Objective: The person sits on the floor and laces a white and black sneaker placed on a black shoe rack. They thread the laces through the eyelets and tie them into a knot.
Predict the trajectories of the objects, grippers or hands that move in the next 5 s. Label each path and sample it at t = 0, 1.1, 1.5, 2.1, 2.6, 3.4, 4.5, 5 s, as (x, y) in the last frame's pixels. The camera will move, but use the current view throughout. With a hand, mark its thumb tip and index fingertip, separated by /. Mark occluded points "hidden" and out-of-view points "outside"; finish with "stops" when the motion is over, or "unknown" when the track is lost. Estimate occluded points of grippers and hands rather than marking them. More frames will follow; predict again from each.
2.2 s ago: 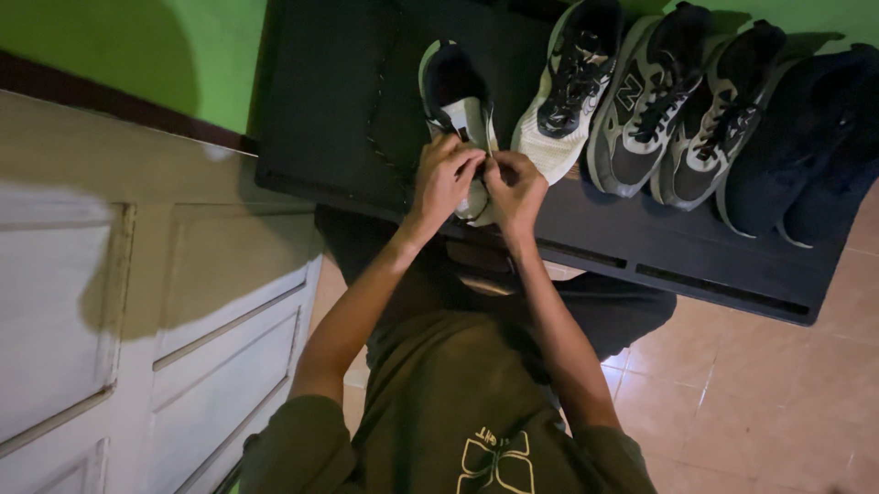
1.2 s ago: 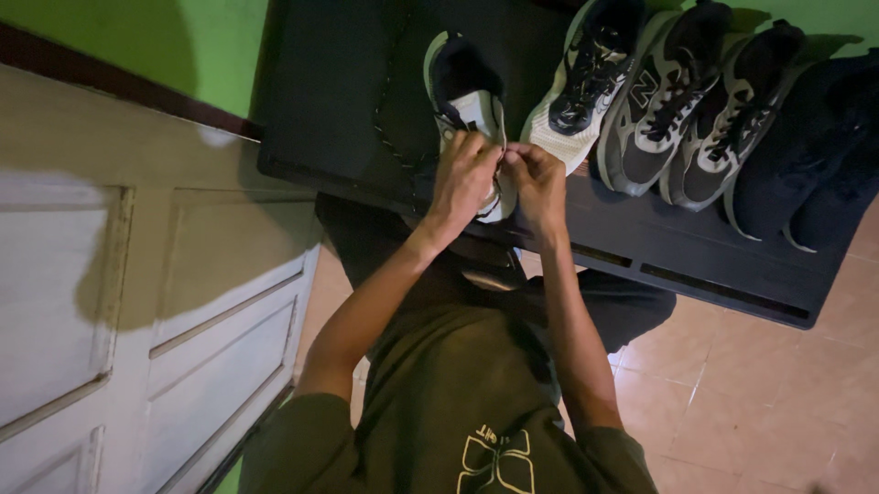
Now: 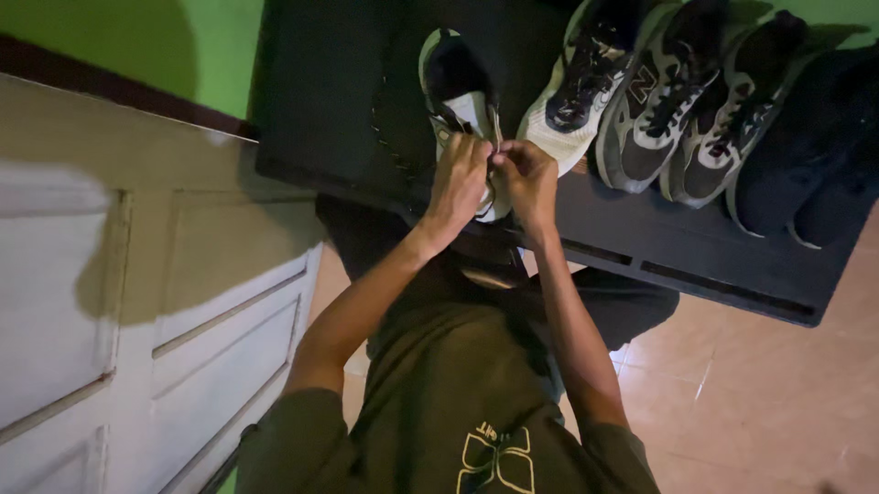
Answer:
left hand: (477, 162)/(484, 153) (459, 156)/(462, 150) (469, 166)/(468, 161) (470, 169)/(474, 163) (468, 162)/(465, 152) (482, 165)/(479, 160) (484, 161)/(481, 158) (474, 162)/(474, 160)
right hand: (499, 157)/(500, 147) (488, 169)/(495, 150) (484, 176)/(479, 161) (488, 165)/(489, 160) (479, 171)/(493, 149) (477, 179)/(495, 149) stops

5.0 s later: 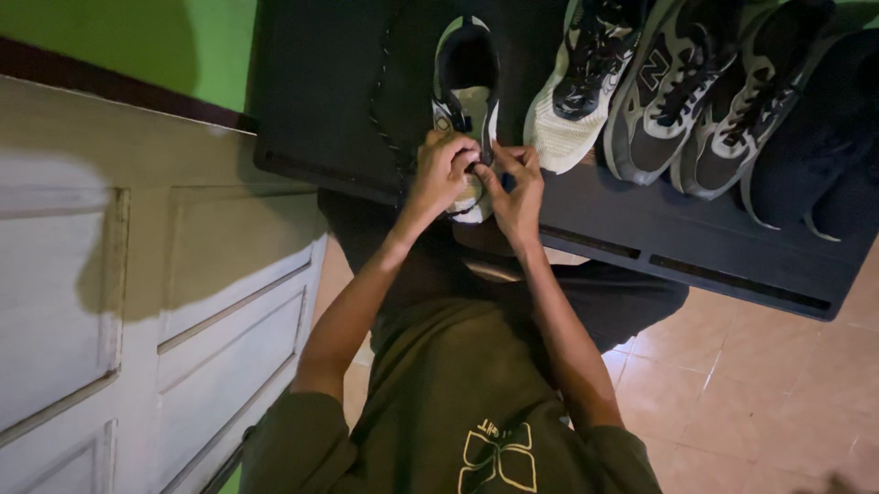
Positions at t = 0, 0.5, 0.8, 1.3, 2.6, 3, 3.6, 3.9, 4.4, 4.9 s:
white and black sneaker: (468, 119) (470, 118) (472, 119) (474, 117) (479, 120) (477, 123) (490, 132) (492, 128) (488, 131) (489, 141)
black speckled shoelace: (391, 144) (391, 143) (393, 142) (395, 140) (483, 170) (532, 161) (558, 154) (525, 154) (533, 149) (523, 167)
left hand: (476, 152)/(476, 149) (481, 149)/(476, 145) (486, 153)/(484, 148) (483, 154)/(483, 150) (490, 154)/(482, 143) (499, 167)/(491, 151) (495, 146)/(498, 134) (502, 134)/(491, 89) (495, 123)/(483, 113) (519, 123)/(508, 106)
right hand: (478, 170)/(494, 141) (480, 168)/(494, 141) (485, 166)/(495, 147) (489, 166)/(500, 152) (498, 164)/(500, 160) (701, 154)/(695, 154) (810, 137)/(836, 122) (535, 164)/(542, 142) (559, 149)/(559, 142) (535, 162)/(536, 158)

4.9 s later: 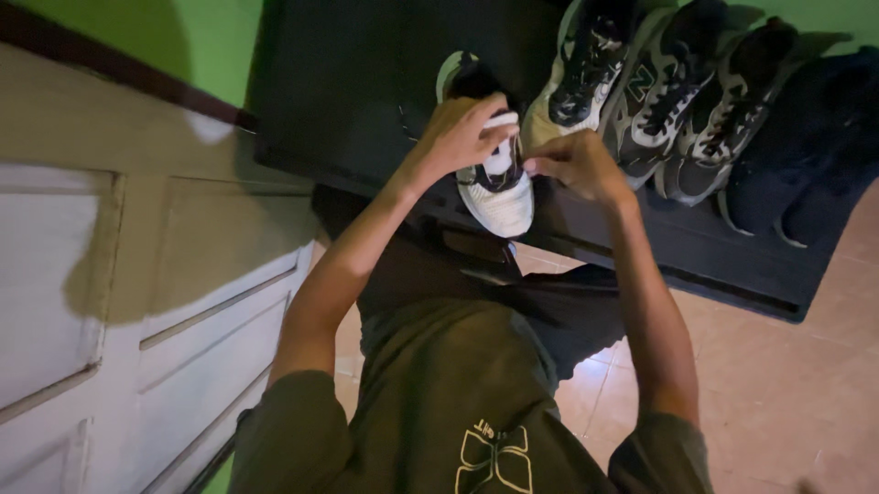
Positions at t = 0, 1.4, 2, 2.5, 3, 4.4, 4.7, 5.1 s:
white and black sneaker: (489, 144) (493, 147) (494, 147) (483, 156) (473, 155) stops
black speckled shoelace: (521, 170) (521, 170) (522, 171) (517, 172) (501, 181) stops
left hand: (518, 127)/(508, 111) (509, 179)/(508, 169) (506, 137)/(500, 109) (514, 129)/(502, 113) (494, 176)/(484, 163) (490, 178)/(490, 179) (492, 181)/(490, 180) (481, 176)/(487, 159)
right hand: (533, 165)/(534, 161) (544, 175)/(537, 167) (537, 168)/(534, 154) (528, 171)/(529, 164) (513, 186)/(510, 174) (504, 176)/(516, 184) (507, 184)/(509, 179) (514, 185)/(510, 170)

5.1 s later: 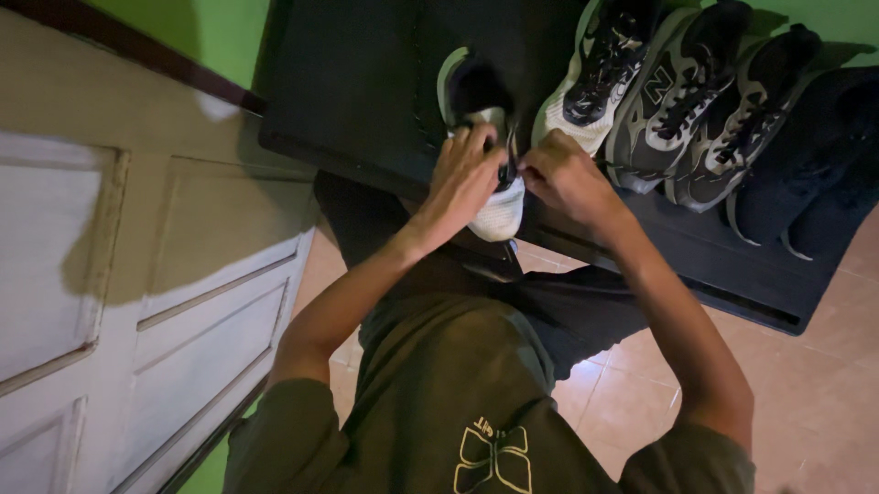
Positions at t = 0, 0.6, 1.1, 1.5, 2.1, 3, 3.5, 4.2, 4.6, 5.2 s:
white and black sneaker: (483, 144) (483, 143) (482, 153) (478, 157) (462, 135) (456, 134) stops
black speckled shoelace: (511, 170) (508, 175) (517, 179) (558, 174) (585, 161) (600, 152) (542, 169) stops
left hand: (492, 167)/(499, 149) (500, 129)/(492, 110) (517, 144)/(503, 122) (499, 166)/(487, 146) (488, 141)/(481, 117) (462, 139)/(460, 117) (449, 156)/(447, 150) (450, 150)/(448, 149) (446, 156)/(451, 153) (447, 160)/(446, 155)
right hand: (526, 178)/(522, 162) (518, 174)/(525, 171) (529, 173)/(537, 168) (642, 168)/(648, 168) (832, 213)/(838, 215) (798, 198)/(801, 189) (470, 152)/(462, 146) (467, 156)/(460, 149) stops

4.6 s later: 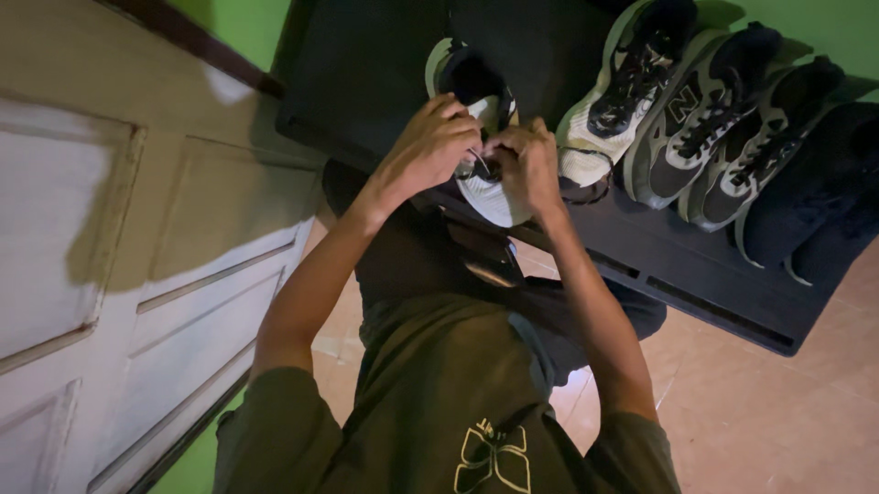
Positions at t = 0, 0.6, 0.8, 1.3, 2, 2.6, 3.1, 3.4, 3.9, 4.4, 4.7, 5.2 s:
white and black sneaker: (481, 133) (479, 131) (481, 132) (475, 135) (481, 132) (489, 132) (492, 140) (493, 139) stops
left hand: (471, 150)/(477, 148) (474, 154)/(474, 149) (472, 156)/(466, 132) (460, 169)/(463, 155) (473, 175)/(462, 161) (471, 168)/(463, 151) (463, 165)/(463, 157) (462, 166)/(465, 157) (468, 168)/(467, 157) (470, 180)/(469, 170) (471, 176)/(468, 162) (464, 173)/(466, 162)
right hand: (494, 145)/(489, 142) (499, 147)/(486, 147) (493, 148)/(481, 146) (485, 155)/(475, 151) (485, 162)/(480, 159) (481, 164)/(481, 156) (488, 163)/(481, 157) (481, 162)/(480, 155) (473, 166)/(479, 161) (487, 152)/(479, 149) (481, 171)/(480, 160) (489, 157)/(482, 155)

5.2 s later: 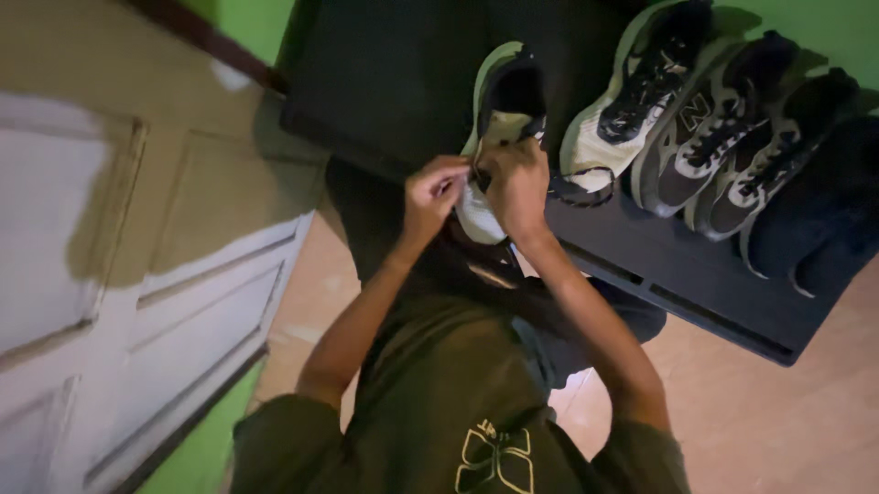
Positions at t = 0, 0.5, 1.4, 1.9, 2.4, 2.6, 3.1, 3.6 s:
left hand: (467, 179)/(470, 168) (470, 169)/(474, 159) (485, 180)/(479, 164) (476, 177)/(472, 165) (476, 185)/(470, 172) (477, 187)/(472, 175) (480, 185)/(478, 170) (470, 166)/(473, 159)
right hand: (494, 163)/(487, 161) (502, 173)/(491, 165) (501, 170)/(502, 157) (489, 179)/(488, 168) (488, 182)/(485, 173) (486, 179)/(489, 172) (493, 174)/(493, 169) (489, 182)/(494, 157)

